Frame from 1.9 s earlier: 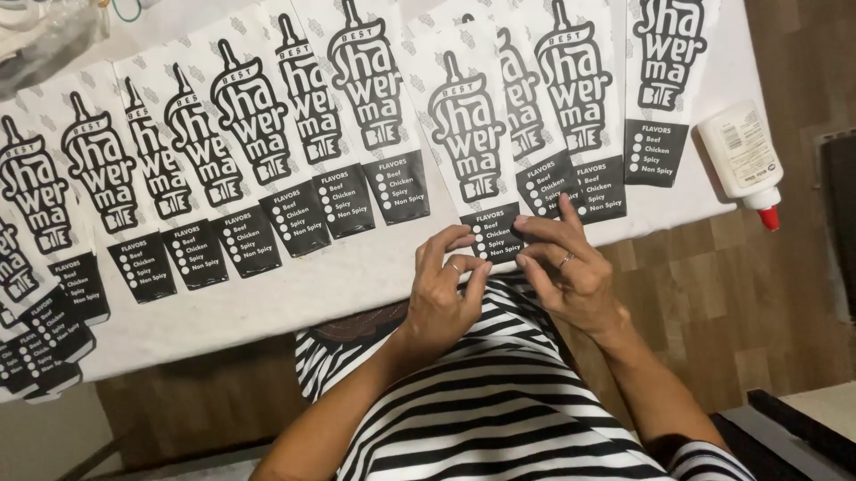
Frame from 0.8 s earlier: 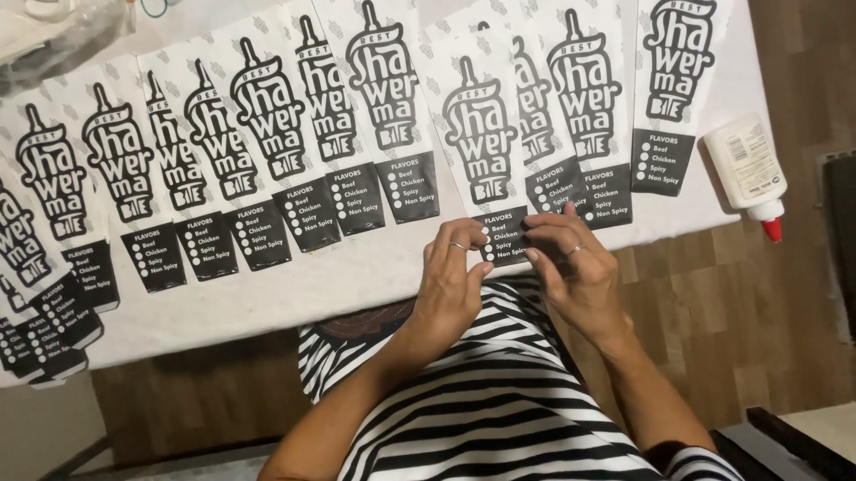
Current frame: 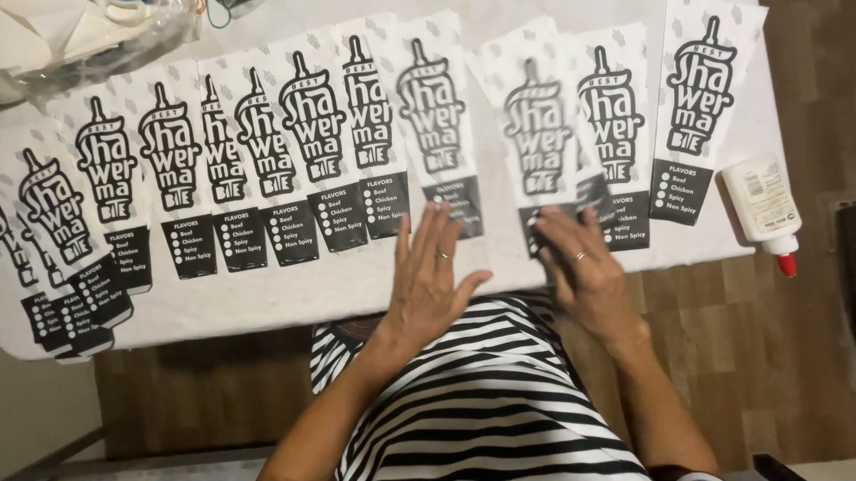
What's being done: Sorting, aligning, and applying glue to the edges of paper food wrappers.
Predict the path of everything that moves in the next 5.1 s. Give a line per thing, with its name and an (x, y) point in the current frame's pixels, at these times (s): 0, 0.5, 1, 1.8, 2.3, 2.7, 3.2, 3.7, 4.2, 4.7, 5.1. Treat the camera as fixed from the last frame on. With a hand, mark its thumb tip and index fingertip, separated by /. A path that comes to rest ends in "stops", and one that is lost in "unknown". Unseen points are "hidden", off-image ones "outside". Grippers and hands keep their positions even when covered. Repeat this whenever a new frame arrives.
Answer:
printed shawarma paper wrapper: (436, 123) (488, 167) (476, 166) (477, 167) (478, 167) (476, 168) (471, 171) (462, 174) (466, 161) (466, 149) (466, 149)
printed shawarma paper wrapper: (369, 118) (369, 118) (369, 118) (369, 118) (369, 118) (369, 118) (369, 118) (369, 118) (384, 135) (442, 164) (447, 172)
left hand: (495, 273)/(460, 224) (489, 287)/(484, 265) (495, 289)/(493, 290) (491, 281)/(486, 278) (487, 279)/(479, 287) (486, 281)/(481, 274) (495, 272)/(479, 262) (483, 277)/(483, 263) (474, 270)/(434, 226) (472, 294)/(464, 266) (461, 290)/(459, 288)
right hand: (541, 249)/(536, 224) (501, 284)/(501, 263) (528, 286)/(520, 287) (524, 278)/(522, 279) (516, 273)/(525, 278) (507, 271)/(520, 265) (513, 270)/(519, 263) (520, 267)/(520, 258) (527, 253)/(509, 228) (477, 290)/(474, 263) (485, 288)/(484, 286)

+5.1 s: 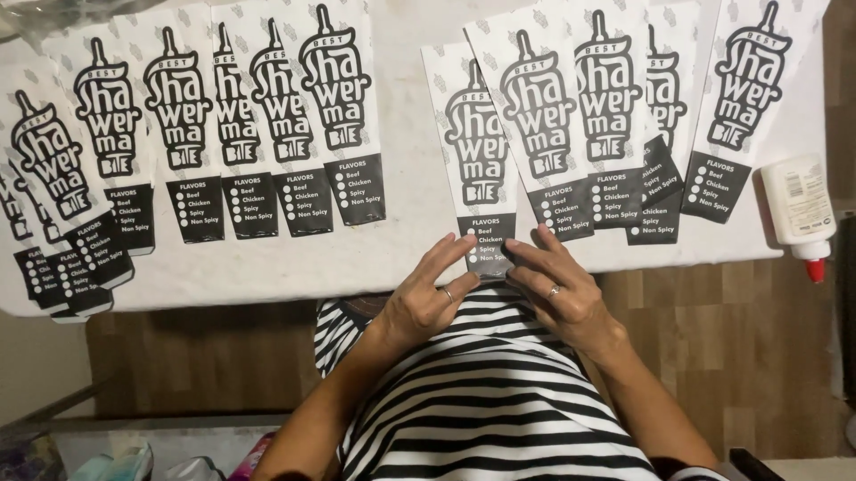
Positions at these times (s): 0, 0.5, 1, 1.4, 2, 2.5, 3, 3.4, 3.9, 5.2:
printed shawarma paper wrapper: (477, 151) (477, 154) (478, 154) (478, 157) (458, 166) (497, 139) (490, 131) stops
printed shawarma paper wrapper: (338, 98) (338, 98) (338, 98) (338, 98) (338, 98) (430, 131) (444, 156) stops
left hand: (480, 276)/(477, 275) (478, 267)/(470, 273) (474, 268)/(468, 261) (486, 262)/(475, 248) (470, 269)/(475, 259) (489, 287)/(453, 232) (455, 284)/(450, 263) (452, 283)/(452, 287) (453, 280)/(446, 282) (447, 264)/(433, 253)
right hand: (506, 276)/(505, 274) (503, 264)/(512, 270) (503, 262)/(510, 259) (505, 263)/(510, 257) (517, 263)/(505, 259) (538, 238)/(521, 211) (471, 283)/(470, 267) (483, 281)/(477, 284) (476, 279)/(477, 278) (470, 266)/(474, 259)

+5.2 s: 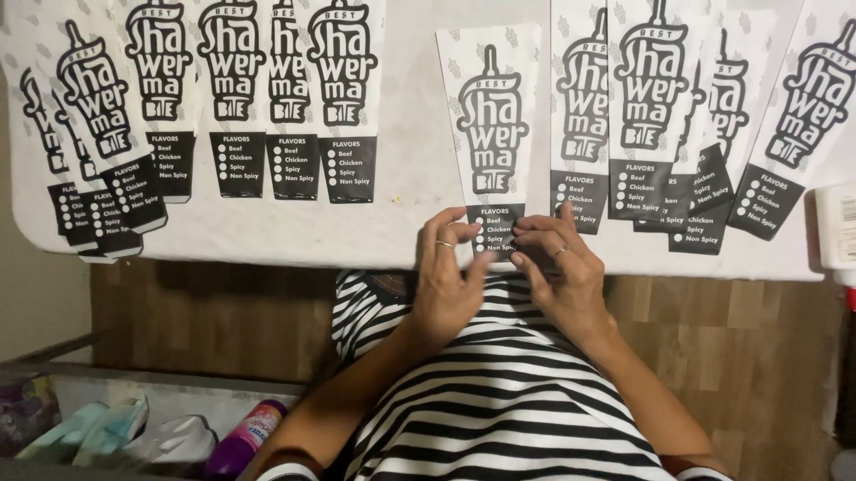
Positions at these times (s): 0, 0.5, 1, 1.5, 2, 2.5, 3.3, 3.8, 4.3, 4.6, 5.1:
printed shawarma paper wrapper: (492, 139) (485, 143) (473, 154) (522, 121) stops
printed shawarma paper wrapper: (345, 73) (345, 73) (339, 78) (462, 121) (472, 139) (473, 139) (468, 137) (462, 146) (478, 140) (507, 126) (518, 137)
printed shawarma paper wrapper: (288, 72) (288, 72) (288, 72) (288, 72) (288, 72) (288, 72) (288, 72) (288, 72) (301, 79) (435, 119) (445, 137)
left hand: (485, 248)/(473, 235) (481, 252)/(475, 237) (418, 202)/(369, 159) (473, 265)/(470, 223) (467, 265)/(463, 260) (463, 251)/(455, 256) (487, 249)/(457, 233) (455, 248)/(453, 236) (390, 213)/(331, 168) (495, 290)/(478, 226) (443, 264)/(441, 247)
right hand: (509, 252)/(515, 245) (494, 256)/(517, 242) (495, 255)/(491, 230) (482, 261)/(477, 234) (489, 266)/(491, 264) (492, 252)/(500, 255) (489, 252)/(499, 241) (490, 255)/(497, 246) (500, 251)/(480, 226) (509, 249)/(491, 222) (466, 263)/(464, 253)

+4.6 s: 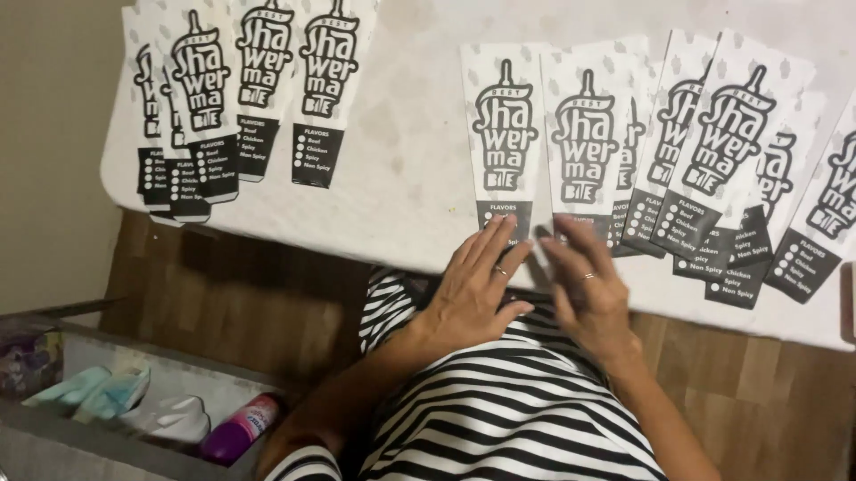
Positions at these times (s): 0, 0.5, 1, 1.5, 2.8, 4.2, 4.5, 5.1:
printed shawarma paper wrapper: (583, 154) (604, 161) stops
printed shawarma paper wrapper: (503, 142) (510, 159) (514, 160) (514, 161) (534, 147) (551, 133) stops
printed shawarma paper wrapper: (325, 73) (325, 73) (325, 73) (325, 73) (436, 121) (485, 159) stops
left hand: (533, 308)/(531, 243) (490, 275)/(491, 258) (486, 267)/(487, 266) (487, 264)/(477, 258) (487, 259)/(456, 201) (457, 258)/(449, 264) (456, 259)/(444, 257) (453, 254)/(440, 238)
right hand: (554, 271)/(544, 241) (514, 276)/(514, 266) (516, 267)/(522, 269) (497, 264)/(517, 257) (550, 264)/(539, 218) (475, 263)/(487, 271) (465, 261)/(479, 253) (484, 262)/(487, 251)

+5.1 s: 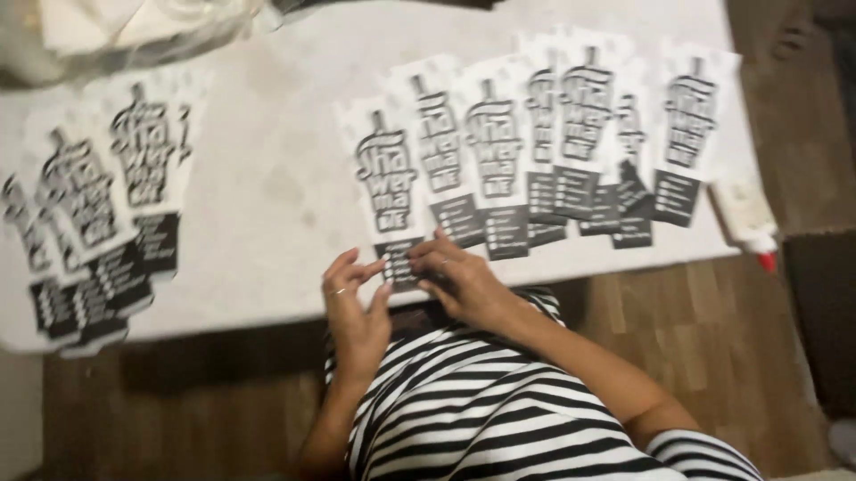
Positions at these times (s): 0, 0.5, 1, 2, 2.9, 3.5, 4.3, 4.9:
stack of shawarma paper wrappers: hidden hidden (504, 151) (482, 148) (487, 118) (487, 118) (490, 152) (506, 139)
left hand: (386, 284)/(367, 273) (382, 295)/(386, 281) (455, 218)/(390, 184) (487, 191)/(428, 156) (453, 300)/(447, 275) (373, 289)/(395, 247) (511, 199)/(448, 185) (502, 205)/(454, 187)
right hand: (414, 282)/(413, 271) (481, 238)/(472, 217) (513, 204)/(551, 143) (535, 150)/(577, 113) (464, 299)/(453, 282) (606, 216)/(603, 209) (519, 171)/(569, 124) (536, 174)/(554, 98)

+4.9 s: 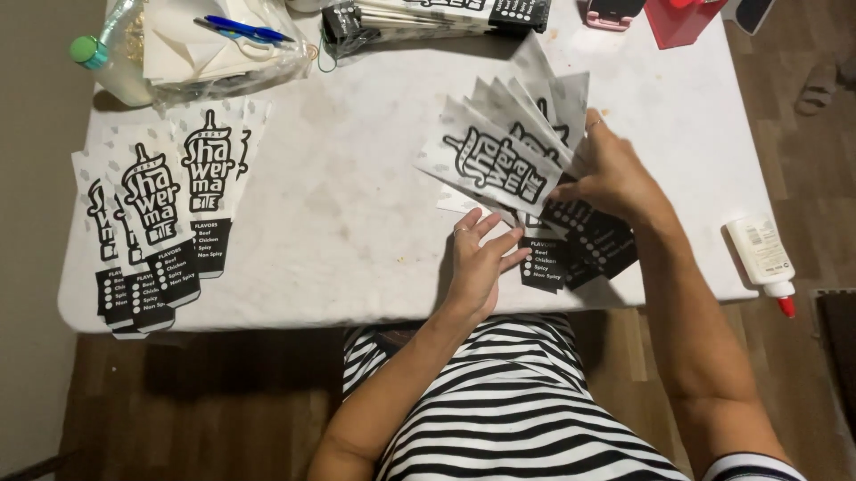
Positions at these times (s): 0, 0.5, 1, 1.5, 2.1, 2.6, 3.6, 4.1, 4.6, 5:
stack of shawarma paper wrappers: (524, 171) (475, 175) (489, 193) (485, 187) (452, 184) (472, 193) (500, 234) (516, 235) (515, 247) (520, 245)
left hand: (518, 230)/(475, 213) (469, 202)/(453, 184) (519, 225)/(489, 210) (522, 211)/(474, 205) (454, 170)/(468, 172) (471, 187)/(465, 192) (451, 245)/(426, 187) (467, 250)/(446, 195) (464, 252)/(446, 203) (460, 250)/(445, 203)
right hand: (551, 204)/(570, 138) (534, 215)/(529, 174) (568, 202)/(575, 187) (519, 202)/(553, 210) (519, 210)/(511, 169) (539, 249)/(589, 176) (616, 232)/(628, 198) (643, 236)/(635, 220) (631, 238)/(631, 229) (634, 246)/(633, 241)

